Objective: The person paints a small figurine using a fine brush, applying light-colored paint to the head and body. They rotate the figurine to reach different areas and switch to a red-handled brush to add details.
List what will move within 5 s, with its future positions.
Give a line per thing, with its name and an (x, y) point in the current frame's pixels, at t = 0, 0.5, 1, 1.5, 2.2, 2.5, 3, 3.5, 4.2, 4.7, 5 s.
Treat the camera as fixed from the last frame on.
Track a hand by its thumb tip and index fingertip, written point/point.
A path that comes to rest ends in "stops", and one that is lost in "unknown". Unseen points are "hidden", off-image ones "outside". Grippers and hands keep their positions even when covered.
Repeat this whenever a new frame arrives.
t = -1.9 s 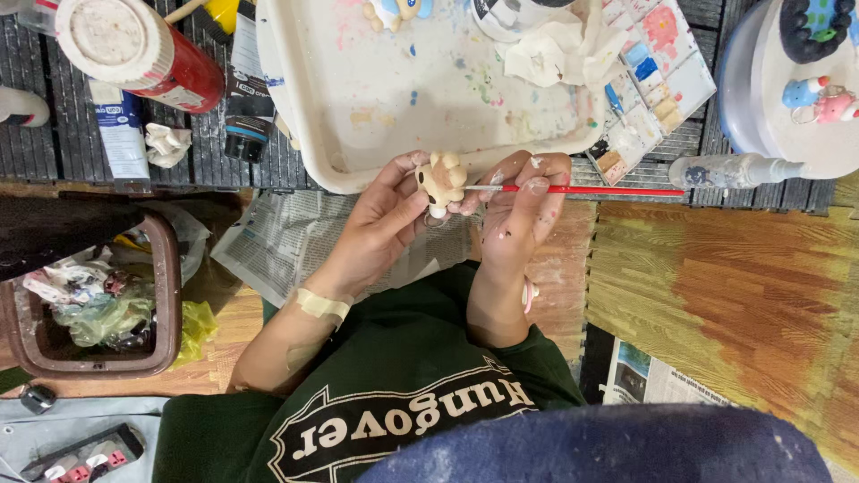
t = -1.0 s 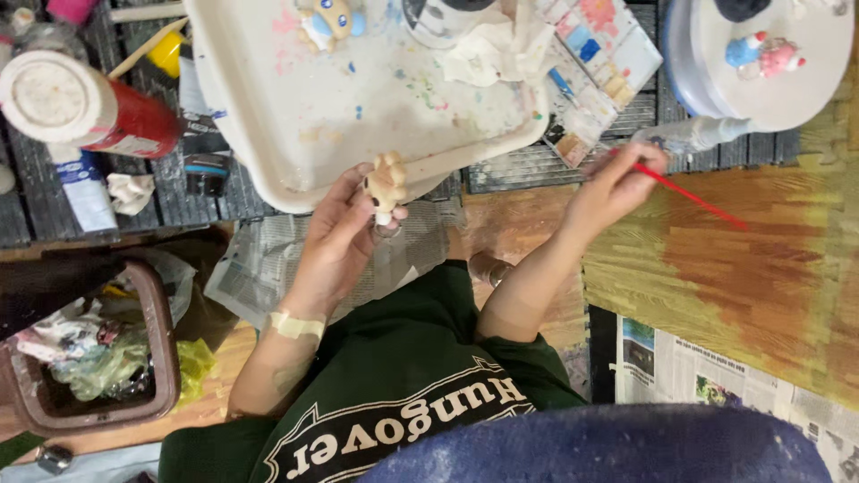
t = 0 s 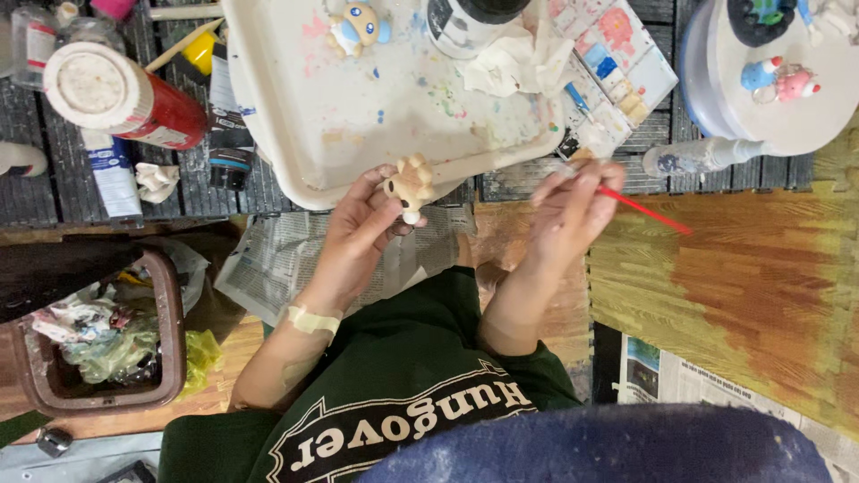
red-handled fine paintbrush: (620, 199) (561, 162) (563, 166) (563, 168) (543, 176) (543, 180) (544, 179) (546, 176) (540, 184) (526, 192) (527, 191)
left hand: (393, 202)/(396, 170) (399, 207)/(399, 175) (400, 206)/(400, 175) (401, 206)/(401, 175) (401, 207)/(400, 176) (402, 208)/(399, 177) (403, 209)/(398, 178) (403, 209)/(399, 178) (386, 209)/(411, 178) stops
right hand: (589, 171)/(593, 172) (495, 169)/(487, 159) (492, 173)/(485, 160) (492, 173)/(485, 162) (500, 174)/(494, 163) (498, 178)/(491, 163) (498, 175)/(488, 167) (497, 169)/(489, 161) (512, 173)/(505, 169) (490, 188)/(481, 177) (489, 187)/(480, 174)

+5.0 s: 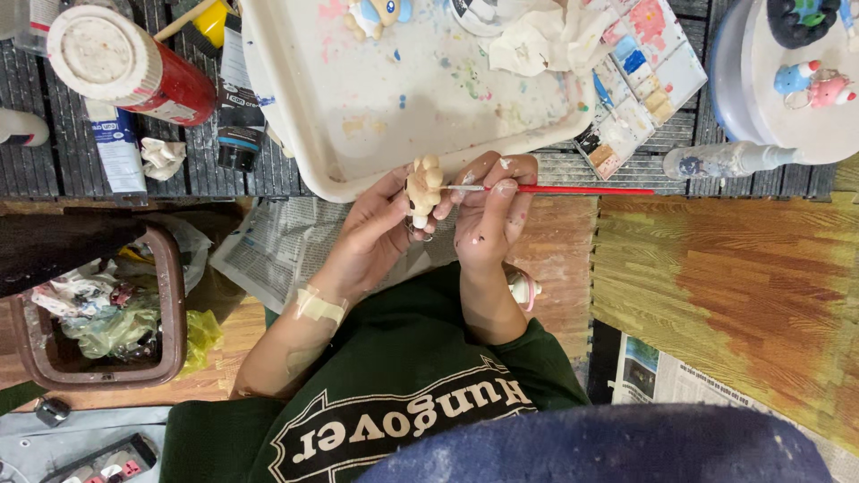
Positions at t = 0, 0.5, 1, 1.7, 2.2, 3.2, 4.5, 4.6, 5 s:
small cream and tan figurine: (423, 189) (425, 189) (426, 188) (426, 189) (426, 189) (422, 186) (402, 188) (407, 190) (410, 185)
red-handled fine paintbrush: (546, 189) (550, 193) (557, 210) (556, 207) (556, 202) (550, 216) (574, 178) (590, 177) (686, 200)
left hand: (401, 196)/(427, 168) (406, 201)/(426, 167) (414, 205)/(421, 168) (415, 206)/(421, 171) (416, 205)/(421, 172) (427, 211)/(410, 178) (400, 202)/(384, 168) (405, 207)/(392, 173) (406, 200)/(396, 171)
right hand: (507, 183)/(498, 170) (517, 188)/(506, 177) (504, 198)/(503, 182) (503, 192)/(503, 177) (508, 188)/(506, 172) (493, 193)/(497, 179) (510, 182)/(505, 171) (513, 172)/(508, 170) (636, 173)/(632, 180)

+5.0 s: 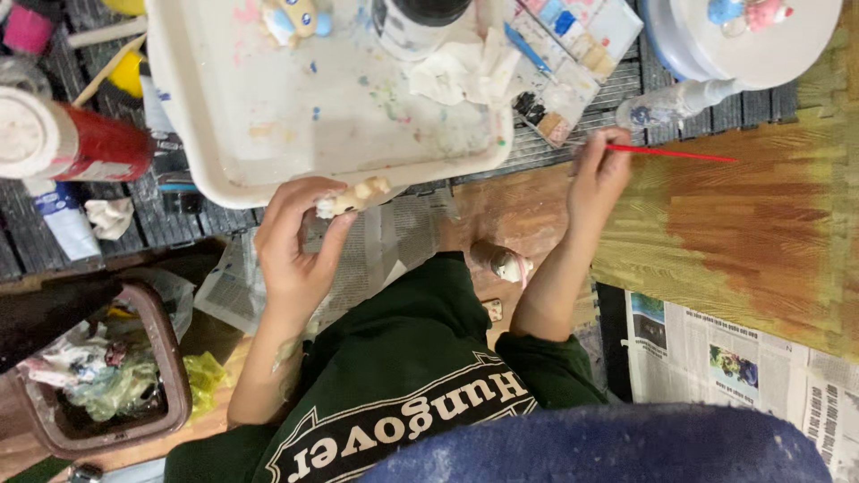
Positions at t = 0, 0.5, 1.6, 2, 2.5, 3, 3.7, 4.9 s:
red-handled fine paintbrush: (651, 152) (626, 128) (446, 91) (447, 93) (452, 93) (452, 94) (460, 97) (462, 99)
right hand: (596, 133)/(594, 141) (577, 116)/(580, 120) (403, 138)/(391, 147) (402, 142)/(395, 154) (405, 138)/(395, 146) (405, 148)/(397, 158) (420, 137)/(407, 148) (409, 156)/(403, 164)

